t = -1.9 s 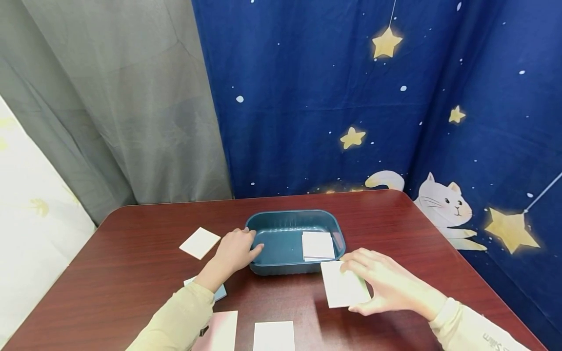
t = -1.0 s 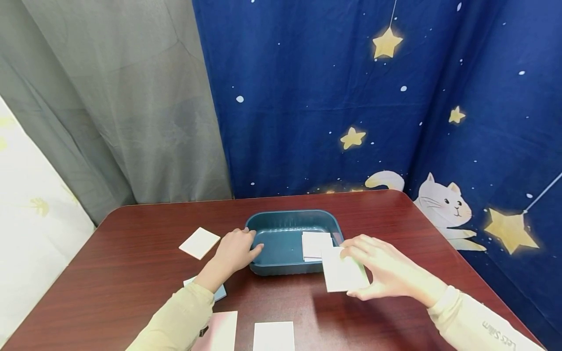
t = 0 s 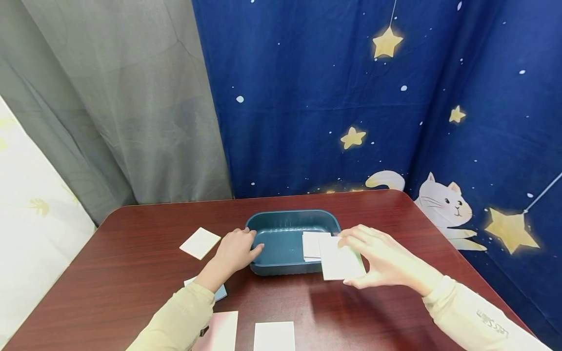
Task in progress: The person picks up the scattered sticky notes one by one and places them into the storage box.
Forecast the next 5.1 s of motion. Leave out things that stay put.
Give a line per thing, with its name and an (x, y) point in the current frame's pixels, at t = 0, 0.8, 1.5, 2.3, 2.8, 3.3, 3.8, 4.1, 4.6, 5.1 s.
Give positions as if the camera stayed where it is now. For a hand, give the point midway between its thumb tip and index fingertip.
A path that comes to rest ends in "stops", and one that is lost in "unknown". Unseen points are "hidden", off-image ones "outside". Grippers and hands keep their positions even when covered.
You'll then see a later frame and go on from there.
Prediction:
pale green sticky note pad: (342, 257) (337, 247) (333, 239) (330, 234) (327, 233) (326, 232) (323, 232) (323, 232) (320, 235) (318, 236)
right hand: (338, 266) (334, 255) (330, 247) (327, 241) (323, 240) (321, 240) (319, 240) (317, 240) (316, 242) (314, 243)

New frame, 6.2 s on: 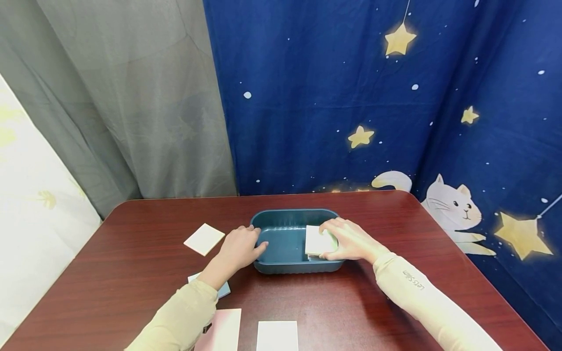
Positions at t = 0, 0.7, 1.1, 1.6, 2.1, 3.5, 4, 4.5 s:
right hand: (317, 246) (318, 248) (318, 249) (318, 250) (319, 250) (325, 229) (324, 235) (324, 242)

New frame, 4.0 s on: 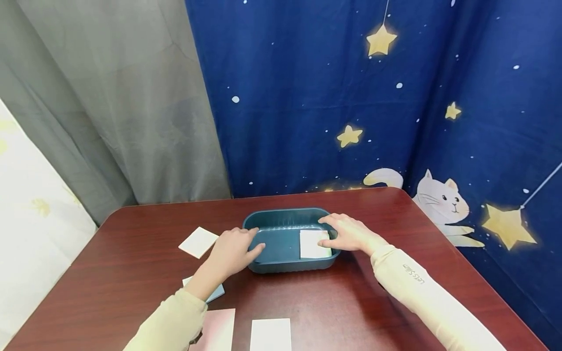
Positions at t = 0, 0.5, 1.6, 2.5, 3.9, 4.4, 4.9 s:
pale green sticky note pad: (270, 337) (270, 337) (270, 337) (270, 337) (272, 340) (270, 337) (263, 289)
left hand: (256, 240) (278, 297) (281, 336) (285, 342) (286, 346) (284, 338) (273, 289)
right hand: (314, 233) (315, 239) (316, 244) stops

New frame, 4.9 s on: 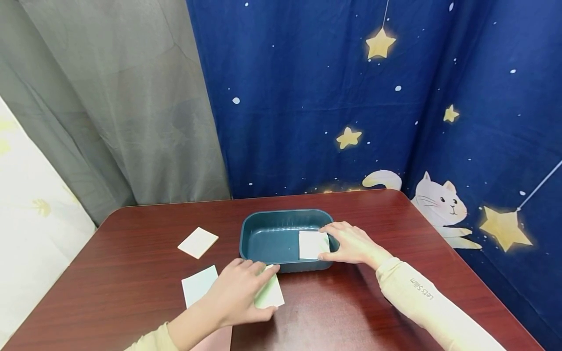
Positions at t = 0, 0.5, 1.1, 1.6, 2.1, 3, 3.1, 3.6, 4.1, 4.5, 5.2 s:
pale green sticky note pad: (262, 289) (259, 257) (261, 237) (263, 229) (263, 230) (266, 244) (266, 245) (267, 248) stops
left hand: (272, 289) (268, 254) (268, 233) (270, 227) (270, 228) (274, 241) (274, 242) (275, 246) (271, 251) stops

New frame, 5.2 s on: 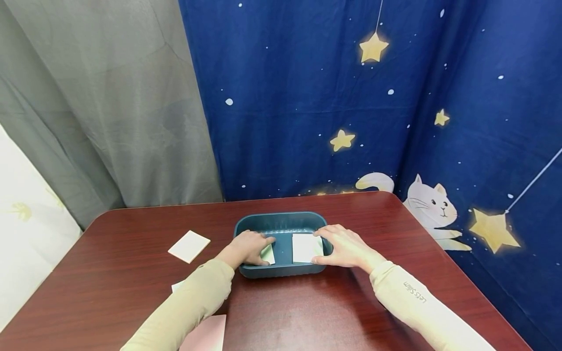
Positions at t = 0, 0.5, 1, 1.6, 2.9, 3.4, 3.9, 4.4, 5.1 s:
left hand: (267, 254) (266, 252) (268, 244) (265, 242) (223, 291) (222, 322) (223, 333) (222, 339) (225, 339)

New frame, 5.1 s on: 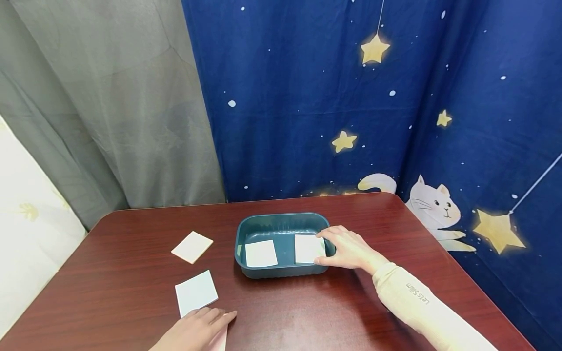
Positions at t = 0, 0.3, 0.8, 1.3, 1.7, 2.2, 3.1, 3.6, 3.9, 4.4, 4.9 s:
pink sticky note pad: (206, 334) (206, 334) (206, 333) (206, 333) (208, 333) (208, 334) (209, 333) (209, 330) (210, 318) (220, 281) (235, 257)
left hand: (227, 338) (226, 338) (227, 337) (228, 338) (226, 341) (223, 336) (223, 333) (221, 332) (223, 315) (234, 271) (250, 250)

